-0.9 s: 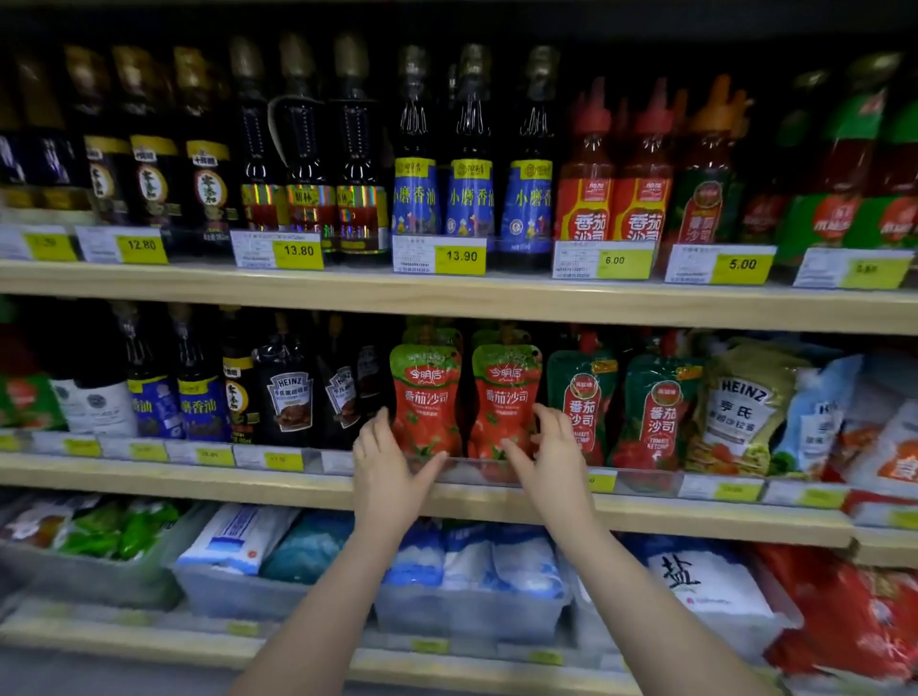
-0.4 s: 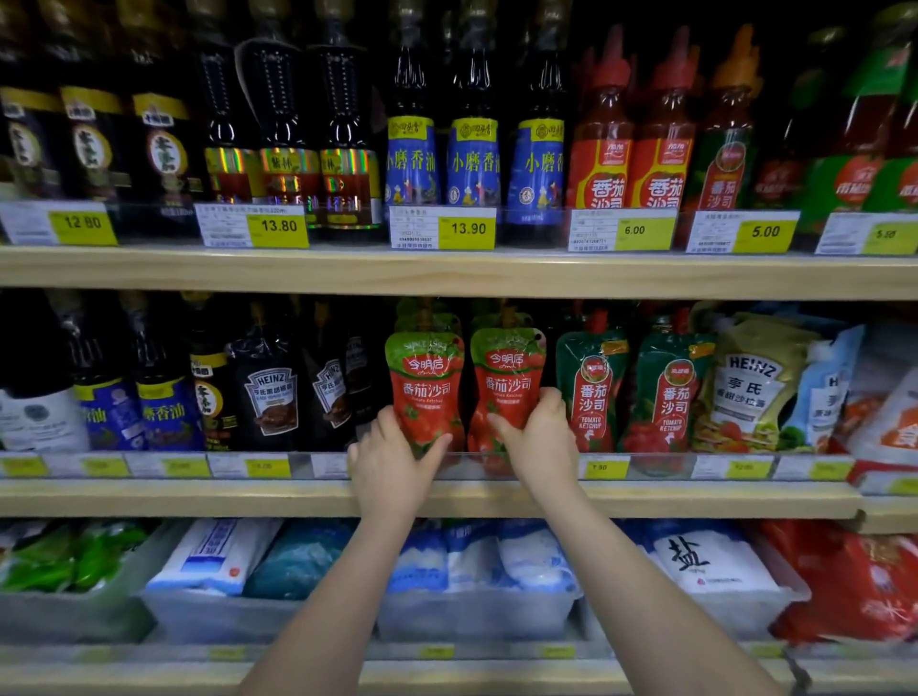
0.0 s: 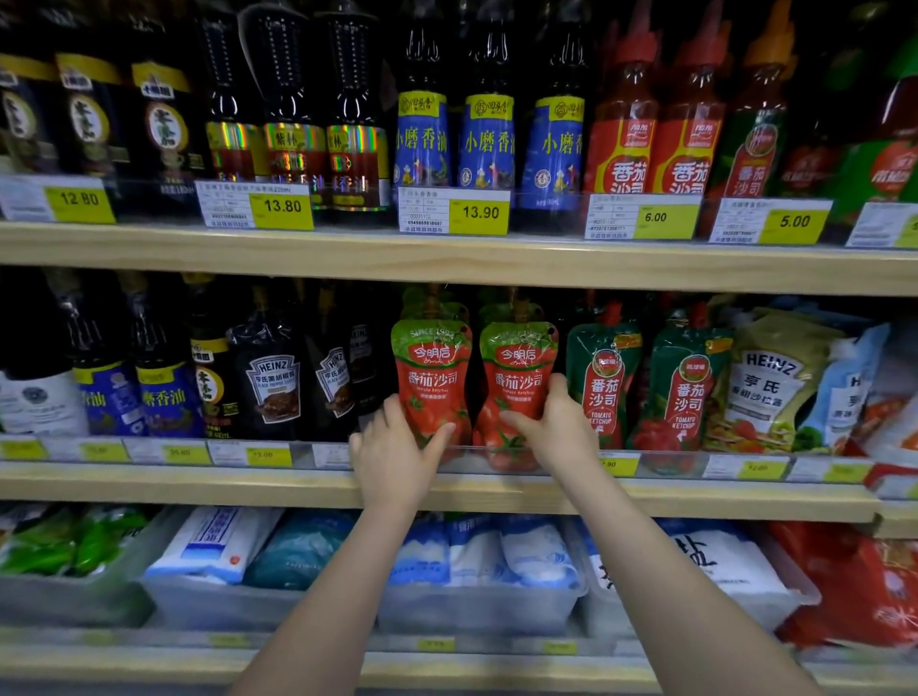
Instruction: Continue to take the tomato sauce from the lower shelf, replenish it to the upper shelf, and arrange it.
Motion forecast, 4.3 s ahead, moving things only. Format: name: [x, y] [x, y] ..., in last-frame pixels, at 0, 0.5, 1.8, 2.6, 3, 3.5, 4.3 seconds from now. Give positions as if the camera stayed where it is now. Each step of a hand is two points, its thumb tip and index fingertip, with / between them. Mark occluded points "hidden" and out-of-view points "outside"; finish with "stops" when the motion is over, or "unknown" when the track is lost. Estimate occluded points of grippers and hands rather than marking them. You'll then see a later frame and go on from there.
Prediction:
red tomato sauce pouch with light green top: [432, 380] [434, 380] [454, 388] [434, 377] stops
left hand: [449, 418]/[397, 402] [452, 419]/[393, 392] [633, 415]/[573, 364] [460, 416]/[396, 358] [537, 417]/[479, 363] [628, 429]/[582, 371] [617, 425]/[577, 370]
right hand: [501, 408]/[537, 388] [498, 409]/[536, 386] [668, 420]/[710, 388] [508, 419]/[539, 389] [555, 417]/[600, 372] [653, 409]/[709, 376] [653, 409]/[700, 379]

